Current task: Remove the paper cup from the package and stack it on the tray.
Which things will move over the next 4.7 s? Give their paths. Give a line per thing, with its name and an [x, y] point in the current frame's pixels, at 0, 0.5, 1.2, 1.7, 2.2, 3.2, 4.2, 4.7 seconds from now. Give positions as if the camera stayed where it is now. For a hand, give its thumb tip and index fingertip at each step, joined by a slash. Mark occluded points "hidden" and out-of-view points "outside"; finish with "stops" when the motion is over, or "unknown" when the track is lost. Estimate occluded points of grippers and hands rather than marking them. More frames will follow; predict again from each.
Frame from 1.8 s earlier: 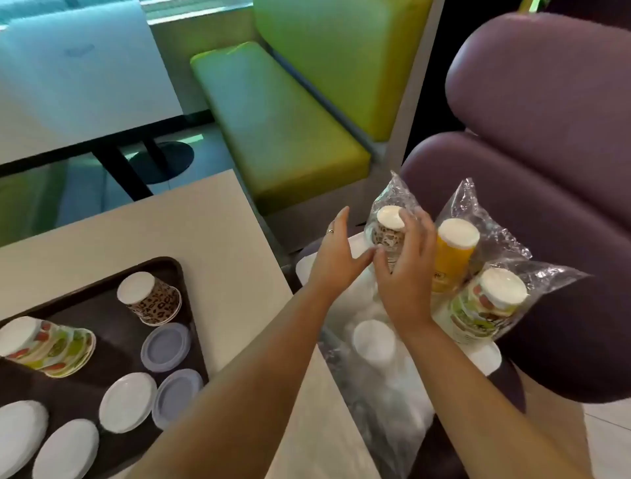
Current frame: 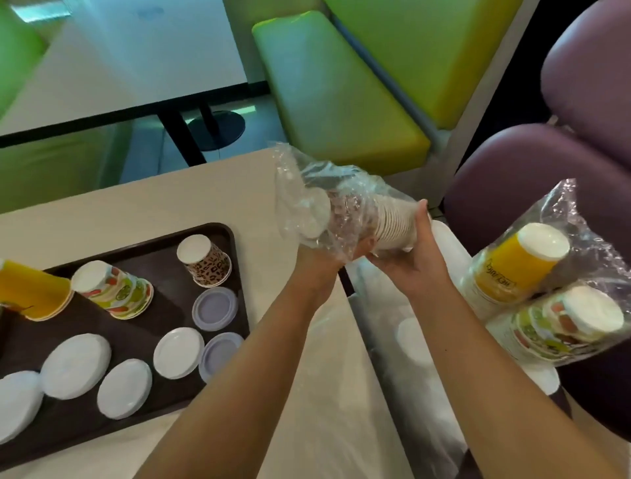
stack of leopard-print paper cups in plastic sleeve: [360, 219] [269, 290] outside outside [161, 461] [146, 463] outside [168, 456]
left hand: [370, 244]/[355, 224] [208, 304]/[228, 300] outside/[96, 452] outside/[143, 462] outside outside/[165, 473] outside/[126, 451] outside
right hand: [416, 202]/[385, 210] [303, 231]/[343, 211] outside/[21, 411] outside/[110, 418] outside/[173, 457] outside/[163, 428] outside/[130, 449] outside/[177, 460]

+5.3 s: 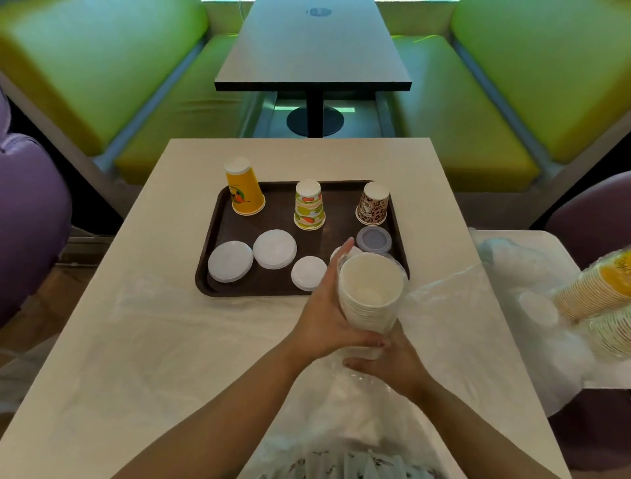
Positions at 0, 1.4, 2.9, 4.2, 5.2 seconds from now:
stack of leopard-print paper cups in plastic sleeve: [371, 296] [371, 308] [367, 291] [340, 289] [333, 280]
left hand: [390, 343]/[355, 241] [371, 358]/[364, 323] [369, 332]/[359, 256] [381, 288]/[361, 252] [371, 260]/[348, 240]
right hand: [340, 363]/[365, 304] [341, 331]/[390, 257] [398, 273]/[399, 239] [362, 261]/[358, 249] [375, 234]/[370, 213]

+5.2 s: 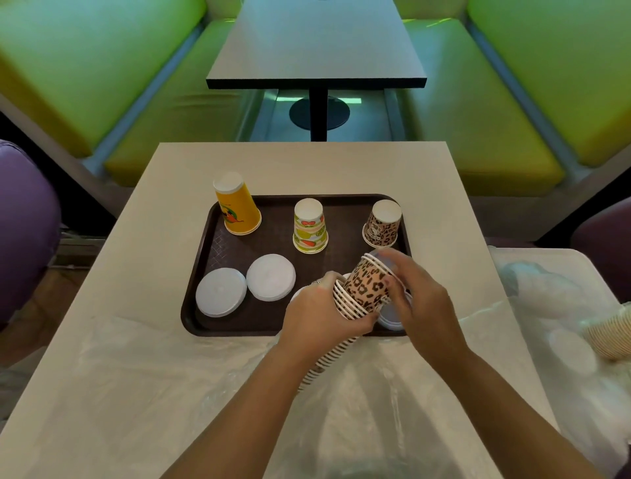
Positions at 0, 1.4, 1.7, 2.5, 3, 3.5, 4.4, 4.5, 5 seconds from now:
stack of leopard-print paper cups in plastic sleeve: [335, 331] [341, 305] [341, 305] [332, 338] [340, 318] [333, 309] [334, 310] [338, 307] [334, 321]
leopard-print paper cup: [370, 281] [381, 223] [381, 217] [381, 217] [381, 217] hidden hidden hidden hidden
leopard-print paper cup: hidden [352, 282] [352, 286] [353, 286] [365, 260] [387, 208] [382, 220] stops
leopard-print paper cup: hidden hidden hidden hidden hidden [345, 282] [339, 284] [343, 288] [346, 304]
left hand: [380, 309]/[353, 279] [380, 302]/[348, 262] [378, 305]/[345, 265] [373, 315]/[342, 279] [377, 309]/[346, 276] [373, 297]/[344, 262] [363, 303]/[337, 260] [362, 307]/[338, 261] [371, 333]/[340, 284]
right hand: [386, 279]/[380, 251] [366, 237]/[391, 203] [363, 255]/[360, 238] [370, 284]/[356, 260] [370, 278]/[370, 228] [368, 218]/[394, 196] [328, 297]/[331, 242] [320, 308]/[329, 256] [331, 312]/[338, 273]

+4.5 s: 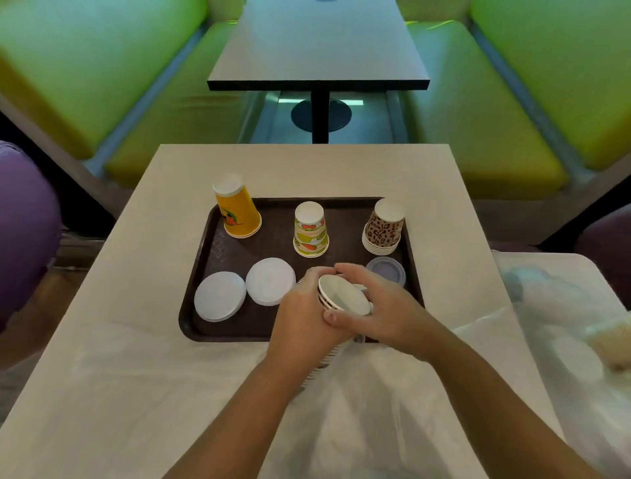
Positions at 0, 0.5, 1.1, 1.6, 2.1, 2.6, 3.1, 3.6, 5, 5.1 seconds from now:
stack of leopard-print paper cups in plastic sleeve: [339, 314] [334, 330] [335, 326] [338, 317] [347, 314] [346, 305] [346, 302] [347, 307] [340, 318] [337, 315]
leopard-print paper cup: [344, 295] [347, 312] [352, 304] [355, 286] [387, 211] [390, 216] [384, 219] [383, 218] hidden hidden
leopard-print paper cup: hidden hidden hidden hidden [356, 292] [355, 282] [355, 278] [357, 291] [380, 230] [396, 208]
left hand: [363, 314]/[339, 266] [372, 342]/[340, 291] [379, 332]/[342, 281] [377, 320]/[344, 279] [386, 312]/[352, 274] [385, 307]/[351, 266] [385, 302]/[350, 261] [381, 313]/[350, 271] [381, 317]/[346, 270] [375, 313]/[341, 269]
right hand: [320, 316]/[330, 262] [331, 320]/[339, 279] [341, 316]/[348, 313] [371, 292]/[350, 250] [374, 235]/[392, 185] [372, 232]/[395, 200] [366, 238]/[392, 204] [340, 320]/[337, 269] [370, 257]/[386, 204] [375, 226]/[409, 188]

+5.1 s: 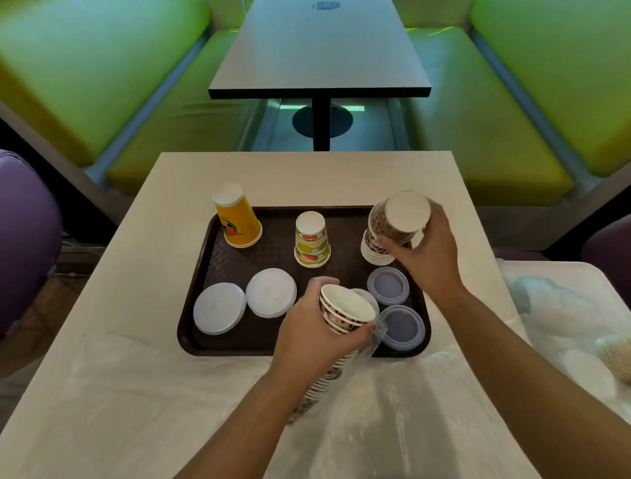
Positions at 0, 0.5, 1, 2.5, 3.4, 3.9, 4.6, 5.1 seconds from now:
stack of leopard-print paper cups in plastic sleeve: [339, 331] [336, 319] [333, 322] [336, 322] [328, 325] [313, 347] [301, 361] [317, 356]
leopard-print paper cup: [398, 219] [387, 226] [383, 220] hidden hidden hidden hidden hidden
leopard-print paper cup: [347, 305] [344, 295] [339, 296] [394, 210] [386, 225] stops
left hand: [378, 328]/[343, 282] [372, 315]/[338, 278] [370, 313]/[335, 278] [376, 307]/[344, 270] [370, 310]/[332, 266] [352, 369]/[304, 305] [322, 408]/[297, 352] [332, 428]/[299, 320]
right hand: [377, 238]/[411, 198] [372, 238]/[396, 216] [351, 265]/[355, 248] [375, 225]/[402, 199] [343, 315]/[344, 252] [296, 387]/[316, 302] [287, 408]/[307, 332] [293, 377]/[337, 311]

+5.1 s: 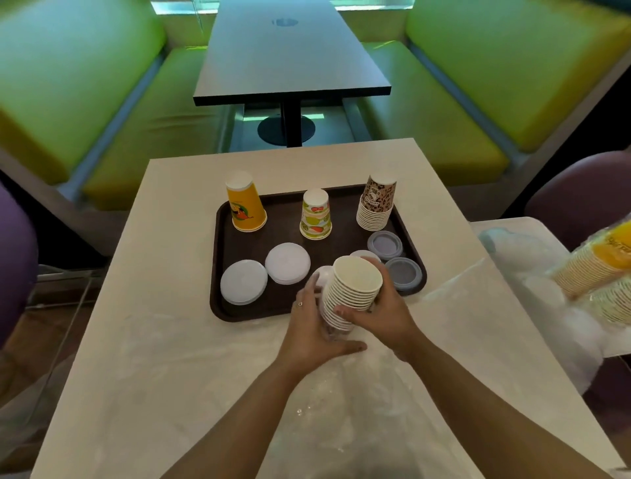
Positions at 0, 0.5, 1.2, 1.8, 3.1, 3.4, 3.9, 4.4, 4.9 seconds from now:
stack of leopard-print paper cups in plastic sleeve: [347, 294] [356, 276] [348, 275] [342, 275] [332, 261] [332, 261] [346, 264] [347, 274] [347, 268]
leopard-print paper cup: hidden hidden hidden [359, 233] [379, 185] stops
leopard-print paper cup: hidden hidden hidden hidden [338, 230] [337, 230] [355, 237] [354, 232] [359, 228]
left hand: [369, 346]/[324, 272] [384, 290]/[344, 244] [377, 270]/[345, 242] [371, 257]/[345, 235] [357, 233]/[330, 218] [357, 233]/[324, 216] [376, 253]/[345, 226] [378, 249]/[354, 227] [377, 244]/[353, 224]
right hand: [332, 311]/[357, 256] [370, 262]/[363, 247] [357, 253]/[359, 238] [363, 229]/[358, 216] [366, 203]/[383, 184] [366, 196]/[401, 168] [356, 239]/[346, 211] [362, 227]/[358, 196] [364, 240]/[349, 206]

